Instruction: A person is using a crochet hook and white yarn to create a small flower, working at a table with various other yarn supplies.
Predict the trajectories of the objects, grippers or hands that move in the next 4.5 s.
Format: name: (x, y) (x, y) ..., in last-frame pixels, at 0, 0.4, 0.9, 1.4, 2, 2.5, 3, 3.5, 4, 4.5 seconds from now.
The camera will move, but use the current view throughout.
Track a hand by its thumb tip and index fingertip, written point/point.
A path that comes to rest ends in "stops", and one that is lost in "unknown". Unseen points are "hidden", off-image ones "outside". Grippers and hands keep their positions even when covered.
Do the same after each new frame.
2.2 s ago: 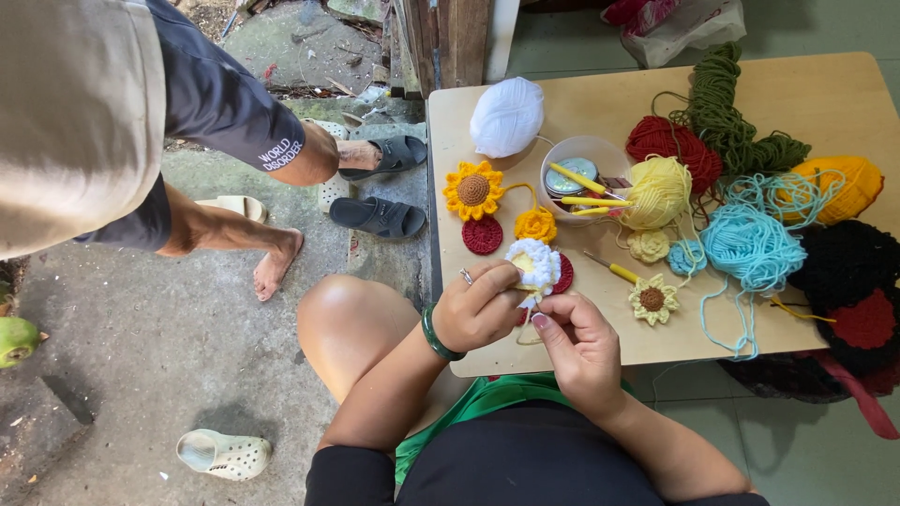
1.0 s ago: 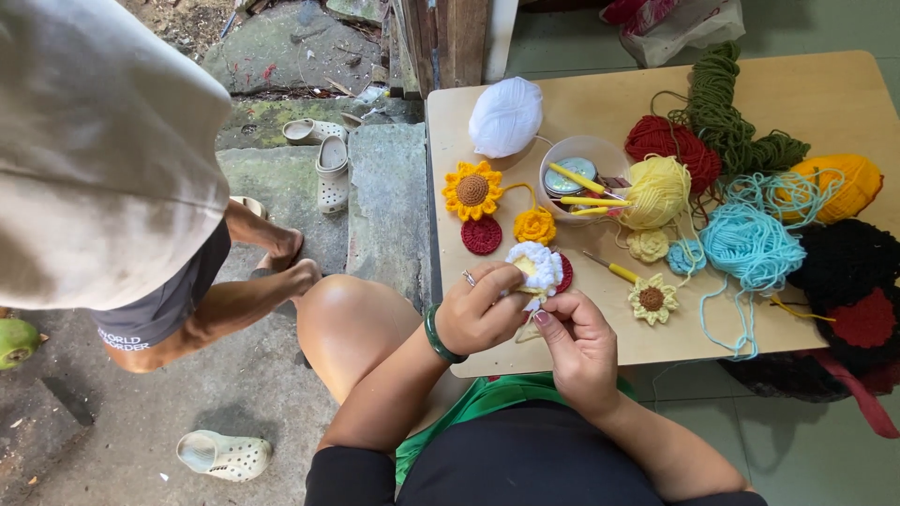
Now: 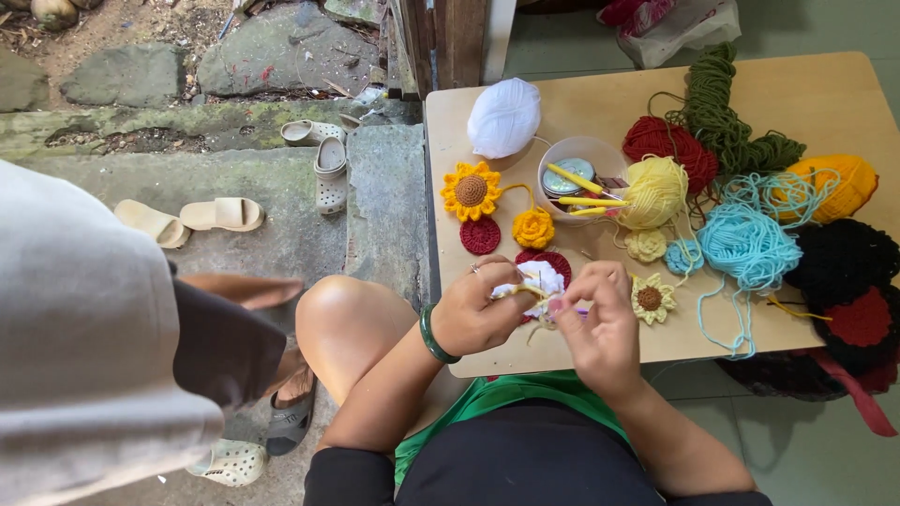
white and yellow crochet flower: (537, 285) (533, 272) (536, 273) (538, 277) (545, 297) (539, 304) (541, 300) (541, 297) (548, 290) (538, 300)
left hand: (526, 298)/(530, 303) (527, 286)/(530, 295) (521, 290)/(528, 294) (522, 294)/(528, 293) (525, 296)/(539, 307) (517, 308)/(542, 301) (516, 303)/(538, 297) (536, 312)/(524, 270) (522, 301)/(544, 274) (531, 322)/(539, 295)
right hand: (551, 301)/(560, 306) (532, 310)/(543, 318) (532, 313)/(538, 319) (533, 313)/(540, 319) (559, 277)/(557, 282) (695, 184)/(695, 189) (736, 243)/(722, 260) (561, 306)/(565, 288) (567, 298)/(550, 310) (557, 304)/(544, 319)

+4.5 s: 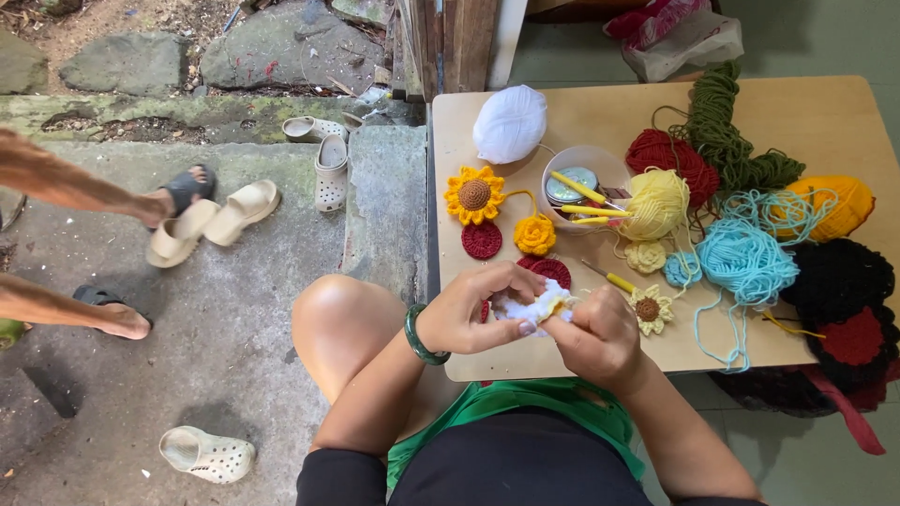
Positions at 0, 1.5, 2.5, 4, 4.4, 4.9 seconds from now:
white and yellow crochet flower: (539, 304) (532, 283) (539, 308) (539, 282) (540, 293) (540, 294)
left hand: (531, 325)/(539, 299) (515, 280)/(519, 265) (521, 311)/(525, 308) (521, 289)/(533, 302) stops
right hand: (557, 309)/(543, 323) (550, 292)/(534, 293) (539, 308)/(545, 281) (609, 317)/(611, 289) (588, 308)/(564, 310) (589, 311)/(562, 310)

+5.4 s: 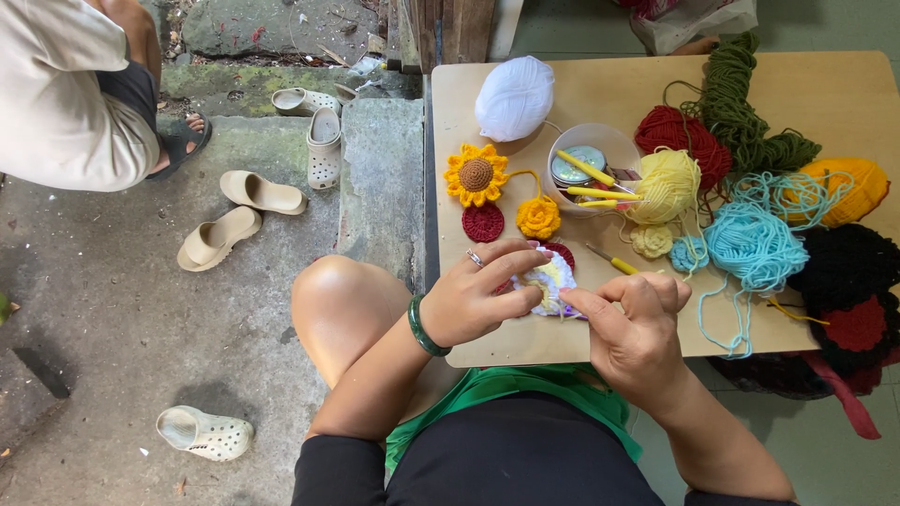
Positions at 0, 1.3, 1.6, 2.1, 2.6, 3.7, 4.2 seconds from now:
left hand: (535, 292)/(540, 295) (534, 289)/(542, 295) (533, 285)/(542, 303) (532, 288)/(540, 306) (534, 289)/(541, 303) (528, 297)/(541, 316) (537, 284)/(555, 307)
right hand: (592, 299)/(566, 298) (598, 294)/(568, 296) (598, 293)/(568, 299) (589, 293)/(562, 306) (588, 294)/(565, 302) (573, 289)/(566, 297) (592, 291)/(593, 279)

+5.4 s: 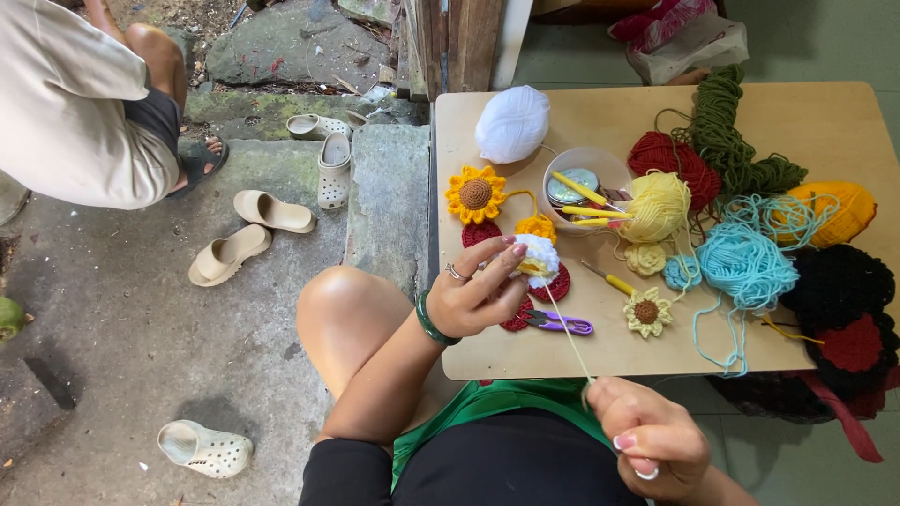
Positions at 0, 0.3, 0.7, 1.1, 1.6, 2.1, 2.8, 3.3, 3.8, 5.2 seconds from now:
left hand: (524, 273)/(519, 283) (540, 292)/(535, 297) (534, 293)/(530, 293) (524, 294)/(526, 286) (526, 295)/(528, 289) (530, 295)/(536, 291) (528, 291)/(531, 288) (531, 296)/(528, 299) (532, 302)/(531, 307) (532, 300)/(535, 290)
right hand: (631, 457)/(628, 445) (766, 460)/(776, 449) (598, 326)/(586, 318) (563, 312)/(561, 291) (560, 310)/(558, 291) (558, 301)/(555, 289) (559, 299)/(558, 291) (557, 305)/(554, 296) (556, 305)/(555, 296) (550, 313)/(550, 312)

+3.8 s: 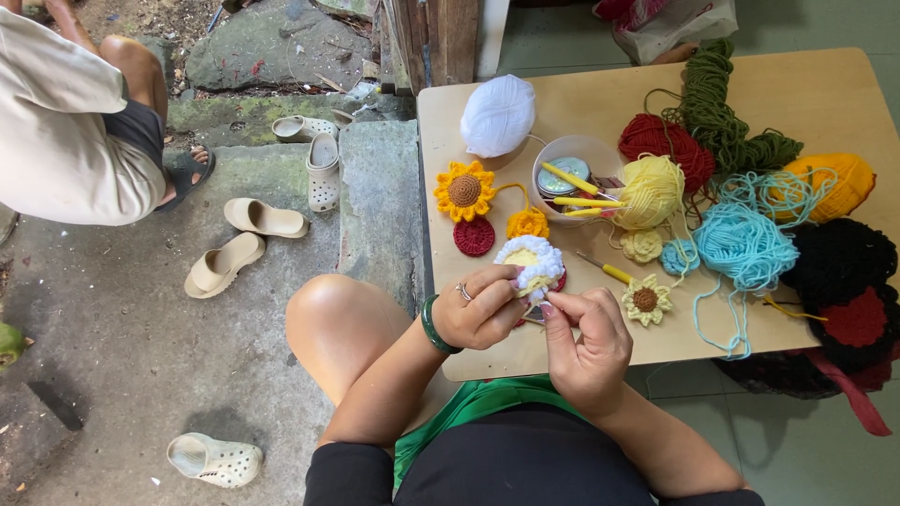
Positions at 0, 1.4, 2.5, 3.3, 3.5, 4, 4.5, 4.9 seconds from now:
white and yellow crochet flower: (530, 266) (530, 260) (547, 271) (545, 266) (548, 265) (549, 288) (546, 297) (543, 284)
left hand: (525, 299)/(524, 304) (526, 297)/(528, 286) (534, 303)/(536, 276) (533, 295)/(532, 267) (527, 286)/(543, 275) (532, 293)/(542, 296) (527, 307)/(546, 301) (514, 297)/(531, 292)
right hand: (550, 301)/(548, 292) (544, 309)/(545, 308) (546, 312)/(556, 312) (546, 304)/(551, 301) (547, 294)/(575, 287) (576, 255)/(576, 263) (778, 258)/(749, 267) (769, 328)/(779, 331)

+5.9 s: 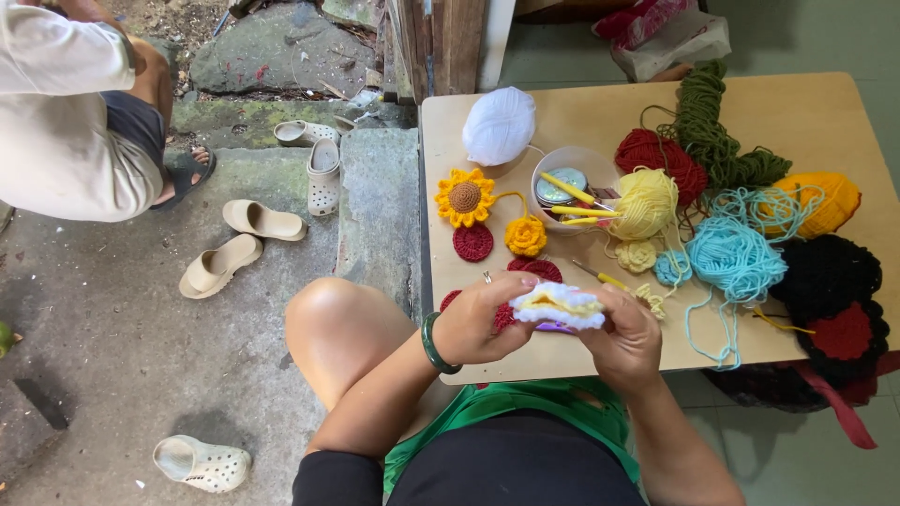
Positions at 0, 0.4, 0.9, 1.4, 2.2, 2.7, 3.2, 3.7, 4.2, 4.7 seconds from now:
white and yellow crochet flower: (557, 305) (553, 291) (554, 312) (545, 302) (549, 314) (547, 303) (544, 346) (535, 313) (537, 248) (536, 252)
left hand: (536, 319)/(531, 283) (525, 302)/(551, 265) (541, 316)/(560, 295) (540, 316)/(558, 291) (545, 324)/(553, 305) (535, 296)/(541, 278) (541, 376)/(539, 325) (531, 305)/(529, 278) (525, 266)/(532, 235) (510, 272)/(531, 239)
right hand: (568, 319)/(575, 302) (575, 306)/(601, 278) (561, 316)/(566, 313) (551, 325)/(563, 311) (557, 324)/(559, 307) (553, 307)/(553, 295) (533, 354)/(543, 331) (549, 323)/(549, 310) (564, 243)/(552, 251) (559, 250)/(555, 229)

